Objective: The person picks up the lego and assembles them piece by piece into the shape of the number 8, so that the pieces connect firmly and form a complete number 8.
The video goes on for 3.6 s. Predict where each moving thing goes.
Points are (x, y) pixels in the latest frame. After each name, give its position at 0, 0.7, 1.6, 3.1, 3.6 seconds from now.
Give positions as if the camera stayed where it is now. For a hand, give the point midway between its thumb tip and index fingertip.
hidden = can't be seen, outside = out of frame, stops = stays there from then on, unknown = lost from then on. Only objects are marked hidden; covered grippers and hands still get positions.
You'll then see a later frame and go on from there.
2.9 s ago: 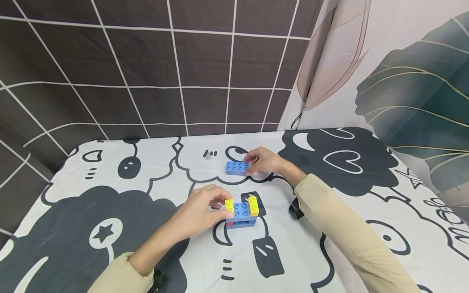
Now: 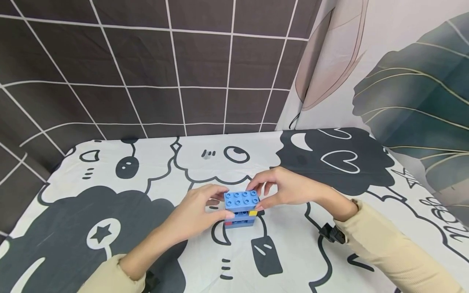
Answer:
left hand: (234, 204) (233, 205) (234, 204) (234, 206) (232, 194)

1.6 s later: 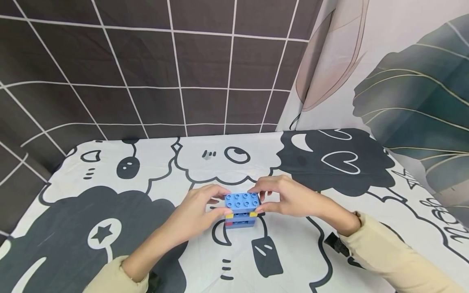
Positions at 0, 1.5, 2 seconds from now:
left hand: (235, 204) (234, 206) (233, 195)
right hand: (255, 205) (255, 206) (256, 195)

